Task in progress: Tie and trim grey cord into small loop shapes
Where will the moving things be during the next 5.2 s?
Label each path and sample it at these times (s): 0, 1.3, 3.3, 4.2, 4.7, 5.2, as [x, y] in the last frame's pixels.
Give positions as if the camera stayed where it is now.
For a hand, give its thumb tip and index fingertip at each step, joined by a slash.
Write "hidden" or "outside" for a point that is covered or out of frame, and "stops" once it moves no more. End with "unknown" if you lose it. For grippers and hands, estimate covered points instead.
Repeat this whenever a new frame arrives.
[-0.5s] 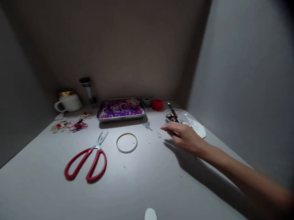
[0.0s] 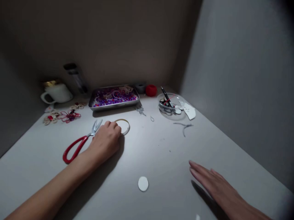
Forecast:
thin tape roll: [121, 127] [99, 107] [122, 138] stops
grey cord piece: [185, 128] [185, 128] [185, 128] [145, 143] [151, 142] [146, 140]
grey cord piece: [180, 124] [180, 124] [180, 124] [141, 145] [143, 153] hidden
left hand: [116, 135]/[119, 137] [100, 117]/[101, 119] [130, 153]/[139, 147] [143, 144]/[143, 146] [140, 145]/[142, 149] [150, 146]/[149, 153]

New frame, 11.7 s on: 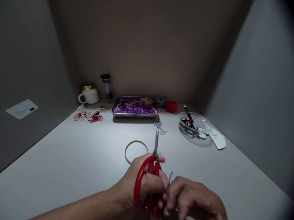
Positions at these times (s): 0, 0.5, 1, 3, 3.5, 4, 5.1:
red-handled scissors: [151, 174] [151, 172] [155, 173] hidden hidden [104, 143] [100, 145]
grey cord piece: [169, 183] [168, 174] [172, 174] [188, 171] [186, 170] [178, 170] [167, 162]
grey cord piece: hidden hidden [163, 164] [146, 154] stops
left hand: [167, 188]/[163, 160] [169, 178]/[160, 156] [174, 177]/[165, 159] unknown
right hand: [183, 219]/outside [169, 176]/[165, 172] [172, 168]/[171, 175] [185, 167]/[182, 171] [183, 167]/[180, 176] [180, 163]/[178, 170] [175, 163]/[171, 157]

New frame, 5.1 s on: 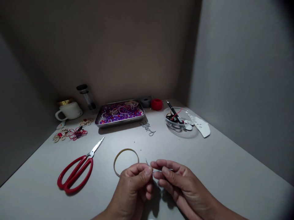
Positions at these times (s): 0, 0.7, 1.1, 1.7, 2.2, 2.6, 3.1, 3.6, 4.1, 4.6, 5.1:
grey cord piece: [153, 169] [158, 170] [159, 175] [158, 174] [159, 173] [158, 173] [160, 176] [163, 182] [157, 174] [157, 178] [160, 172]
left hand: [153, 168]/[151, 176] [157, 168]/[154, 177] [159, 173]/[157, 182] [162, 176]/[160, 186] [160, 175]/[158, 184] [161, 176]/[159, 185] [160, 172]/[157, 173] [160, 177]/[166, 181] [149, 169]/[152, 178] [153, 183]/[159, 184] [135, 159]/[143, 157]
right hand: [160, 169]/[157, 161] [161, 165]/[159, 165] [159, 168]/[159, 171] [156, 167]/[155, 170] [157, 165]/[157, 170] [156, 169]/[158, 177] [159, 171]/[160, 180] [162, 177]/[164, 184] [159, 175]/[158, 175] [155, 182]/[154, 184] [159, 172]/[161, 178]

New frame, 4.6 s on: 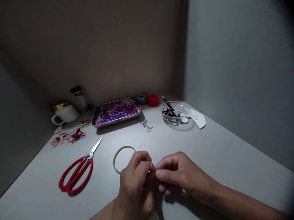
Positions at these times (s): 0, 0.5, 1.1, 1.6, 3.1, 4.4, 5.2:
thin tape roll: [125, 159] [125, 159] [132, 159] [135, 158] [138, 158] [117, 151] [113, 151]
grey cord piece: [154, 172] [157, 166] [153, 181] [149, 166] stops
small white tape strip: hidden hidden hidden hidden [146, 174] [159, 167] [151, 178]
left hand: [150, 177]/[157, 177] [132, 156]/[139, 153] [122, 174]/[130, 175] [131, 164]/[128, 170] [141, 172]/[146, 176] [117, 154]/[122, 160] [146, 181]/[149, 188]
right hand: [153, 176]/[152, 177] [156, 165]/[158, 171] [154, 182]/[152, 187] [159, 163]/[158, 167] [158, 188]/[151, 195] [158, 167]/[159, 171] [151, 178]/[153, 182]

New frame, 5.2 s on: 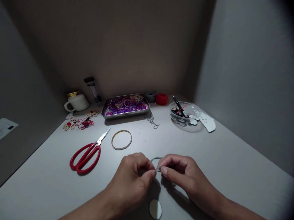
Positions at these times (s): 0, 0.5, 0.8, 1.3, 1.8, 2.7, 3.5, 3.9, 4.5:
grey cord piece: [156, 159] [157, 159] [160, 166] [158, 166] [159, 162] [157, 163] [160, 164] [159, 166] [159, 163]
small white tape strip: [158, 169] [162, 155] [161, 160] [158, 161] [158, 159] [156, 159] [158, 164] [158, 163] [161, 166]
left hand: [152, 172]/[154, 178] [156, 165]/[152, 173] [165, 165]/[163, 171] [160, 162]/[156, 169] [163, 162]/[158, 166] [158, 163]/[155, 175] [158, 168]/[155, 178] [158, 167]/[157, 181] [157, 170]/[163, 184]
right hand: [159, 169]/[160, 173] [161, 154]/[158, 156] [157, 158]/[154, 160] [156, 160]/[151, 163] [161, 159]/[158, 165] [167, 172]/[155, 163] [169, 169]/[162, 166] [166, 172]/[160, 171] [163, 167]/[163, 165]

